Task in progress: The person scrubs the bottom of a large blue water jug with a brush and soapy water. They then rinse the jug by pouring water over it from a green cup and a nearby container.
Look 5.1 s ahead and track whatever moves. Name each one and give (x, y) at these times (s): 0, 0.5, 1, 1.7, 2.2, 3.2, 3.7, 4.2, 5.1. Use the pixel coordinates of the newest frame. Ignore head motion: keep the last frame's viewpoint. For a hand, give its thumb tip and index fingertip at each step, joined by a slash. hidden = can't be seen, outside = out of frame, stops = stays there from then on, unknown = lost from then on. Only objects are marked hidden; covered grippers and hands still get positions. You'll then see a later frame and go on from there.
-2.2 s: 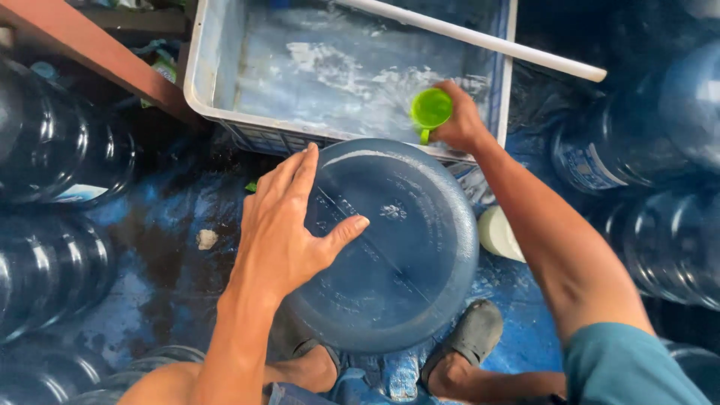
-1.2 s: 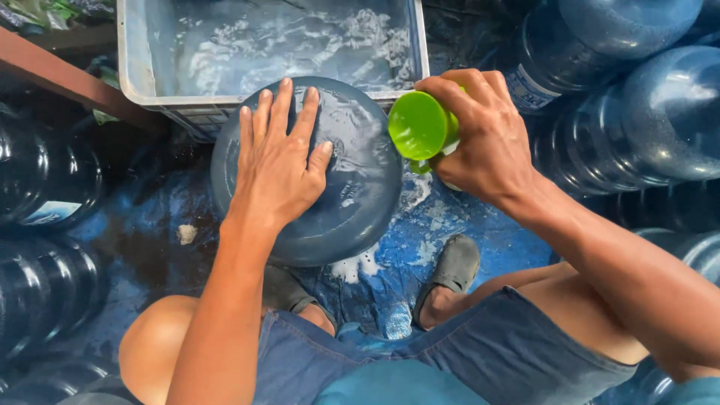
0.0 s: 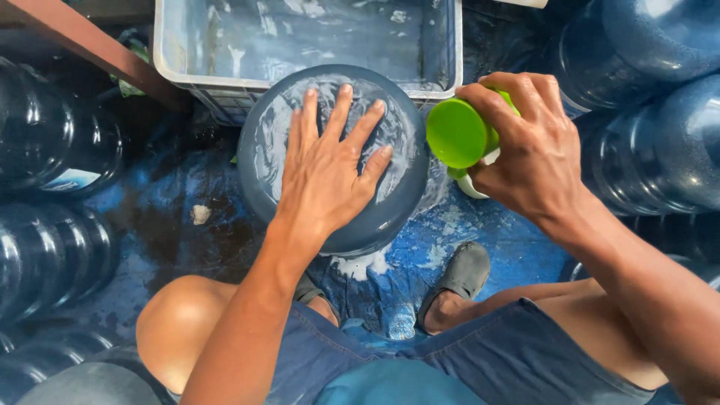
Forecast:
large blue water jug with red label: (334, 164) (334, 164) (332, 162) (350, 171) (314, 168) (309, 168) (288, 170) (279, 147) (359, 162)
green plastic cup: (466, 132) (464, 132) (457, 132) (460, 130) (457, 135) (451, 121) (475, 87) (381, 75) (463, 134)
left hand: (388, 149)/(380, 103) (374, 164)/(381, 116) (360, 161)/(361, 113) (392, 169)/(376, 118) (333, 169)/(320, 106) (354, 159)/(350, 126) (341, 177)/(331, 123) (338, 158)/(327, 102) (405, 160)/(367, 104)
right hand: (467, 150)/(462, 92) (478, 148)/(460, 94) (466, 147)/(450, 99) (476, 141)/(450, 100) (458, 144)/(439, 112) (441, 114)/(423, 110) (480, 116)/(486, 59) (394, 84)/(381, 59) (466, 159)/(456, 96)

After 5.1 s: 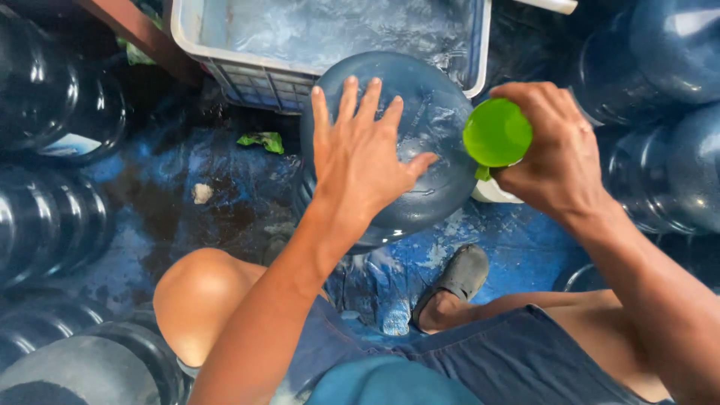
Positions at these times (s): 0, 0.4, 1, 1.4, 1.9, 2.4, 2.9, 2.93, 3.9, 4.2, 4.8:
large blue water jug with red label: (385, 153) (392, 153) (380, 151) (400, 163) (419, 194) (429, 203) (377, 180) (371, 181) (421, 177) (417, 176) (361, 150)
green plastic cup: (497, 134) (493, 158) (483, 160) (548, 103) (536, 121) (564, 107) (535, 96) (534, 97) (516, 101) (519, 88) (464, 52)
left hand: (433, 155)/(400, 94) (399, 139)/(385, 109) (368, 139)/(320, 84) (377, 165)/(327, 94) (318, 186)/(319, 170) (286, 194)/(328, 194) (206, 117)/(214, 114) (209, 120)/(216, 114) (469, 130)/(460, 87) (467, 126)/(456, 92) (343, 103)/(328, 93)
right hand: (496, 160)/(497, 94) (488, 181)/(494, 115) (484, 184)/(479, 120) (516, 127)/(571, 76) (510, 135)/(567, 107) (536, 118)/(592, 95) (515, 107)/(566, 81) (514, 111)/(563, 83) (509, 120)/(527, 62) (519, 104)/(516, 42) (446, 81)/(478, 31)

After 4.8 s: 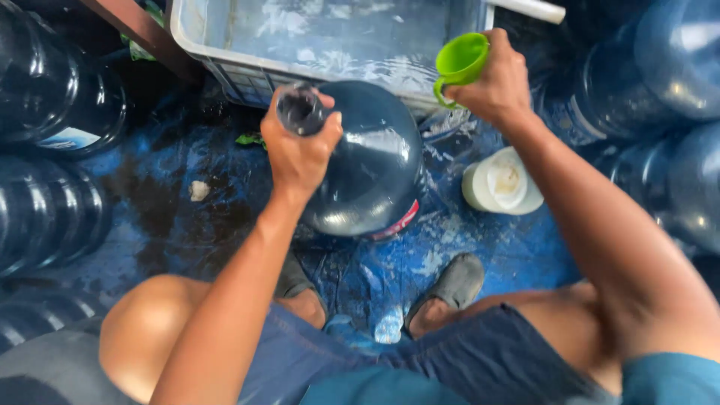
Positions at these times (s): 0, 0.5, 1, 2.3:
large blue water jug with red label: (354, 160) (348, 126) (384, 150) (413, 180)
green plastic cup: (465, 62) (398, 71) (499, 53) (503, 114)
left hand: (337, 112)/(321, 101) (357, 95)/(329, 74) (426, 103)/(405, 94) (451, 145)/(447, 112)
right hand: (446, 91)/(480, 41) (405, 86)/(404, 57) (475, 93)/(497, 19) (502, 135)/(510, 65)

